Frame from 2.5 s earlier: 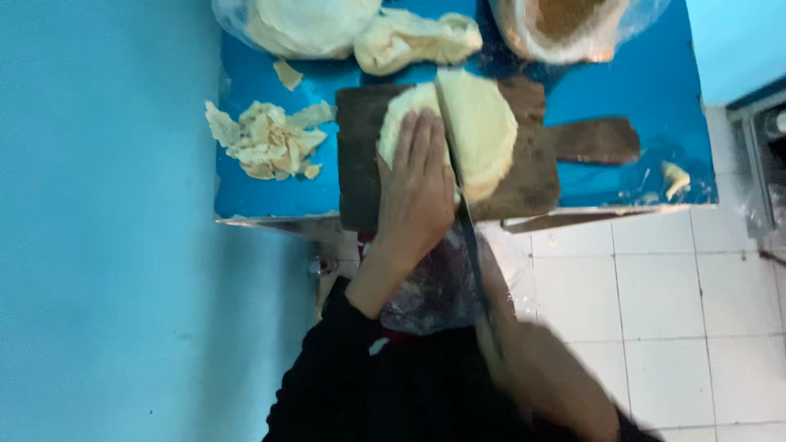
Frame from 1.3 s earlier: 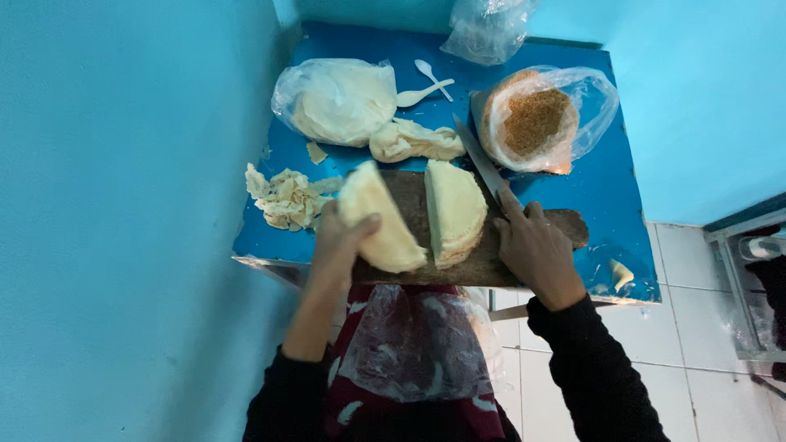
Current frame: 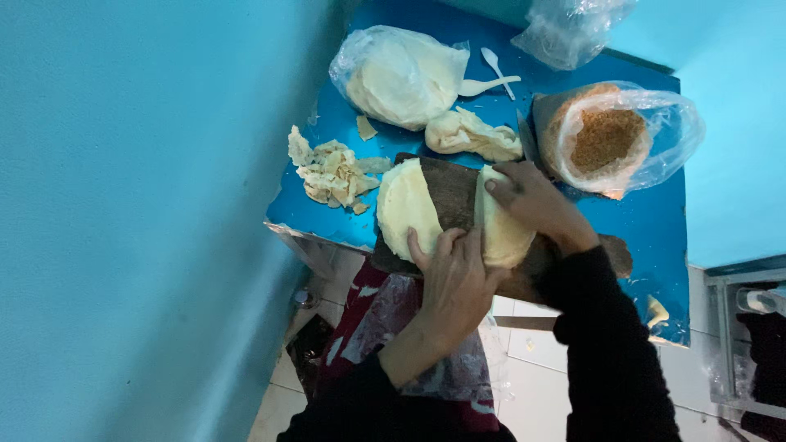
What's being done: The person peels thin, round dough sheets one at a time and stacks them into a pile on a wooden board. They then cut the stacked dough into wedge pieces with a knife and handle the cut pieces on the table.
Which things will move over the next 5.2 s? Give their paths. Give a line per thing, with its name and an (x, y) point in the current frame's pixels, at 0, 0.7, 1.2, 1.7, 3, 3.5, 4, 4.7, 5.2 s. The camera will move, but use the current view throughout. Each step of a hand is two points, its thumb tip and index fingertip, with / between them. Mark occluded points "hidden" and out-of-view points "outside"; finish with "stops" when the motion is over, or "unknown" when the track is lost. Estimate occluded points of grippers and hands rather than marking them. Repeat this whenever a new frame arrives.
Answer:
large kitchen knife: (529, 145) (529, 145) (529, 145) (529, 145) (529, 145) (575, 237) (544, 268) (521, 269) (518, 269)
cut stack of dough sheets: (407, 211) (407, 211) (407, 211) (415, 219) (507, 225) (506, 228) (511, 232) (483, 233) (481, 233)
cut stack of dough sheets: (505, 221) (532, 230) (505, 236) (504, 236) (499, 257) (503, 262) (540, 253) (545, 245) (547, 249)
left hand: (507, 274)/(479, 232) (524, 268)/(478, 206) (487, 230)/(479, 213) (420, 202)/(397, 172) (484, 207)/(461, 190) (487, 224)/(457, 185) (504, 241)/(495, 190) (490, 263)/(498, 226) (495, 260)/(497, 222)
right hand: (489, 184)/(496, 165) (529, 223)/(531, 192) (528, 222)/(543, 206) (470, 267)/(483, 245) (551, 222)/(561, 207) (586, 284)/(594, 249) (539, 356)/(561, 318) (500, 371)/(525, 306) (494, 372)/(523, 311)

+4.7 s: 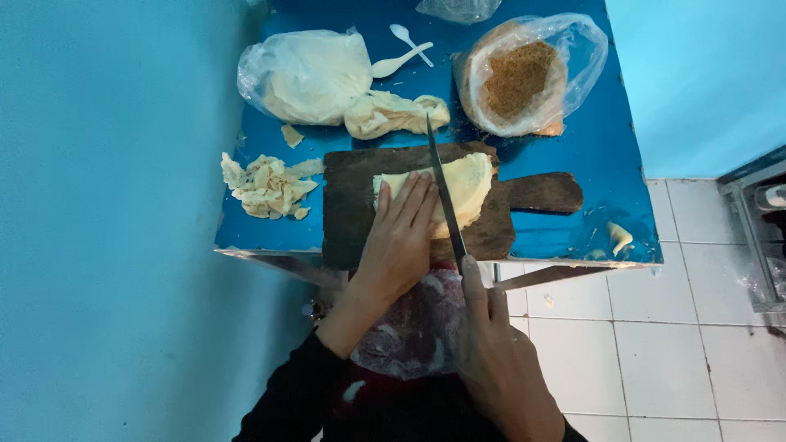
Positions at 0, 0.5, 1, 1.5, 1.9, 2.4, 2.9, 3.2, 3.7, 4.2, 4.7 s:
large kitchen knife: (452, 221) (449, 222) (447, 230) (437, 218) (438, 224) (441, 224) (438, 203) (442, 213) (445, 229) (439, 214) (429, 186)
cut stack of dough sheets: (415, 196) (413, 198) (413, 201) (402, 199) (401, 202) (400, 205) (401, 205) (400, 206) (400, 206) (394, 196) (394, 196)
left hand: (435, 225)/(433, 186) (441, 220)/(431, 183) (422, 213)/(417, 171) (441, 222)/(426, 185) (438, 224)/(424, 185) (436, 228)/(426, 188) (439, 229)/(428, 189) (440, 228)/(432, 189) (440, 229)/(432, 190) (440, 218)/(429, 178) (441, 217)/(430, 176)
right hand: (463, 326)/(471, 257) (457, 329)/(469, 262) (458, 330)/(468, 263) (463, 325)/(464, 258) (462, 332)/(461, 248) (467, 326)/(465, 245) (464, 307)/(462, 232) (467, 322)/(471, 254) (472, 337)/(471, 270) (464, 305)/(465, 244) (455, 296)/(456, 234)

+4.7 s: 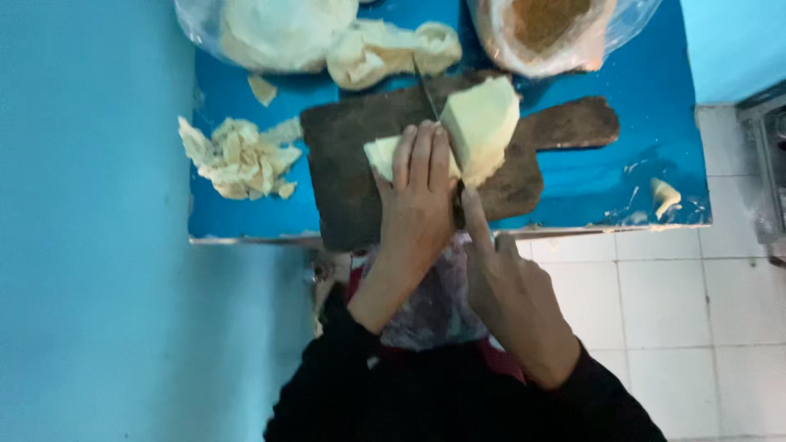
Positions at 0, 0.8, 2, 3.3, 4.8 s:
large kitchen knife: (450, 147) (523, 303) outside hidden hidden
wooden cutting board with handle: (435, 157) (435, 157) (435, 157) (435, 157) (507, 77)
cut stack of dough sheets: (399, 158) (403, 158) (434, 148) (360, 189) (257, 232)
cut stack of dough sheets: (483, 125) (483, 125) (483, 125) (486, 173) (263, 182)
left hand: (456, 179)/(443, 129) (459, 176)/(441, 123) (450, 164)/(393, 146) (353, 187)/(344, 172) (185, 268)/(232, 185)
right hand: (479, 274)/(480, 203) (568, 375)/(579, 316) outside (496, 178)/(461, 130) (686, 102)/(682, 42)

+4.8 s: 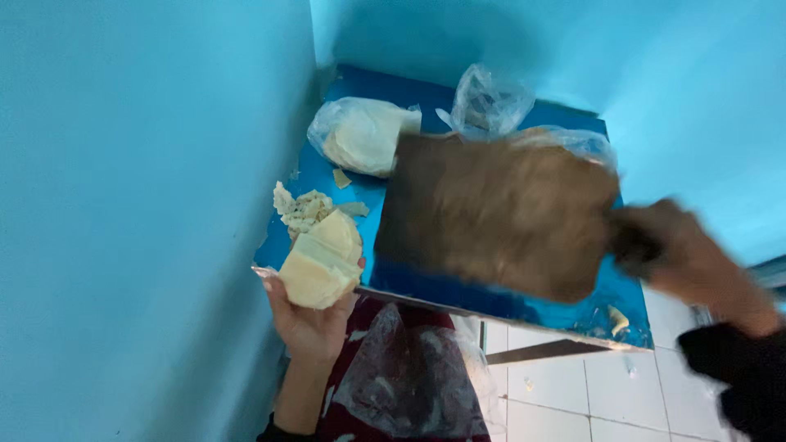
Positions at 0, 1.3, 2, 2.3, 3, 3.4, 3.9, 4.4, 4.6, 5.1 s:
wooden cutting board with handle: (506, 219) (504, 60) stops
cut stack of dough sheets: (317, 273) (364, 297) (369, 281) (387, 249) (331, 174) (313, 159) (321, 158) (316, 158) stops
cut stack of dough sheets: (336, 238) (387, 263) (386, 255) (417, 242) (423, 177) (350, 193) (355, 193) (353, 195) (358, 195) (353, 202)
left hand: (264, 281)/(309, 236) (312, 279)/(351, 249) (326, 273)/(346, 248) (349, 251)/(363, 226) (312, 164)/(292, 157) (307, 131)/(301, 139) (316, 136)/(296, 143) (314, 143)/(285, 128) (320, 148)/(297, 122) (326, 149)/(290, 116)
right hand: (619, 259)/(614, 223) (388, 127)/(391, 62) (376, 226)/(364, 174) (403, 261)/(399, 217) (429, 179)/(412, 156) (331, 190)/(353, 167) (356, 196)/(367, 166) (352, 202)/(359, 178) (363, 195)/(367, 182) (403, 177)/(399, 165)

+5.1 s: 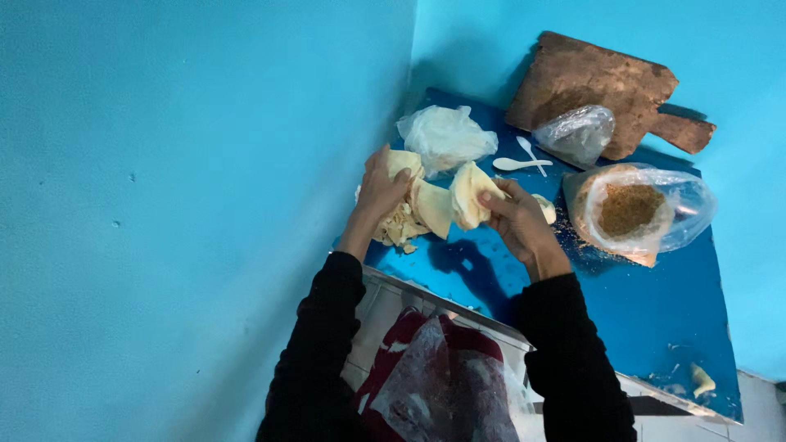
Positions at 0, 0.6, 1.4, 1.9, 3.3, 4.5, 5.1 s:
small wedge stack of dough sheets: (473, 195) (466, 351) (562, 316) (566, 237) outside (478, 366) (466, 300)
single thin dough wedge: hidden hidden hidden hidden hidden (502, 351) (615, 298)
left hand: (418, 158)/(389, 125) (425, 332)/(459, 289) (441, 405)/(450, 363) (425, 432)/(426, 400) outside/(444, 408) (451, 355)/(470, 346) (463, 290)/(453, 272)
right hand: (486, 193)/(482, 182) (478, 371)/(481, 352) (565, 309)/(566, 289) (553, 258)/(563, 244) outside (511, 347)/(510, 342) (600, 308)/(612, 305)

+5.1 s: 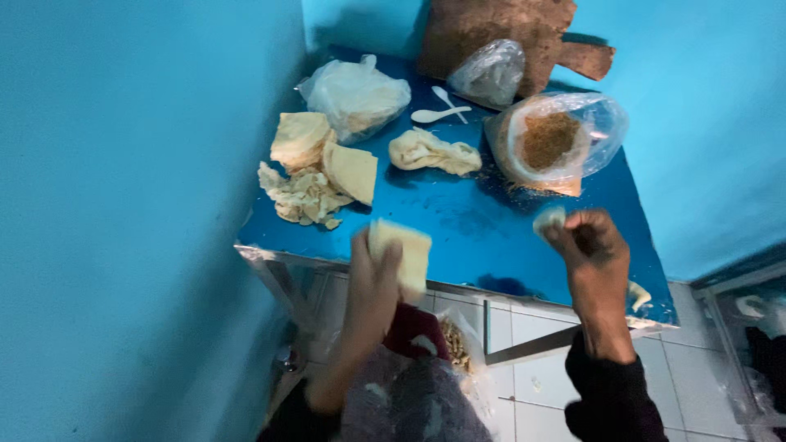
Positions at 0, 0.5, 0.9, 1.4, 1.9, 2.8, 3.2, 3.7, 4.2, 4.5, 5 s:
small wedge stack of dough sheets: (400, 258) (397, 216) stops
single thin dough wedge: (549, 222) (475, 248) (477, 255) (490, 258) (484, 229) (472, 269) (476, 267) (474, 264) stops
left hand: (396, 248)/(383, 232) (460, 274)/(462, 256) (467, 280)/(463, 261) (476, 255)/(473, 256) (465, 231)/(472, 220) (451, 301)/(458, 277) (449, 296)/(462, 278) (455, 293)/(461, 277) (457, 293)/(463, 277) (455, 294)/(463, 277) (445, 265)/(433, 253)
right hand: (536, 236)/(547, 230) (500, 267)/(495, 254) (502, 260)/(499, 255) (503, 256)/(501, 230) (497, 238)/(498, 213) (675, 350)/(647, 311) (618, 318)/(588, 294) (507, 257)/(483, 234) (573, 185)/(551, 170) (525, 142)/(537, 123) (538, 142)/(559, 118)

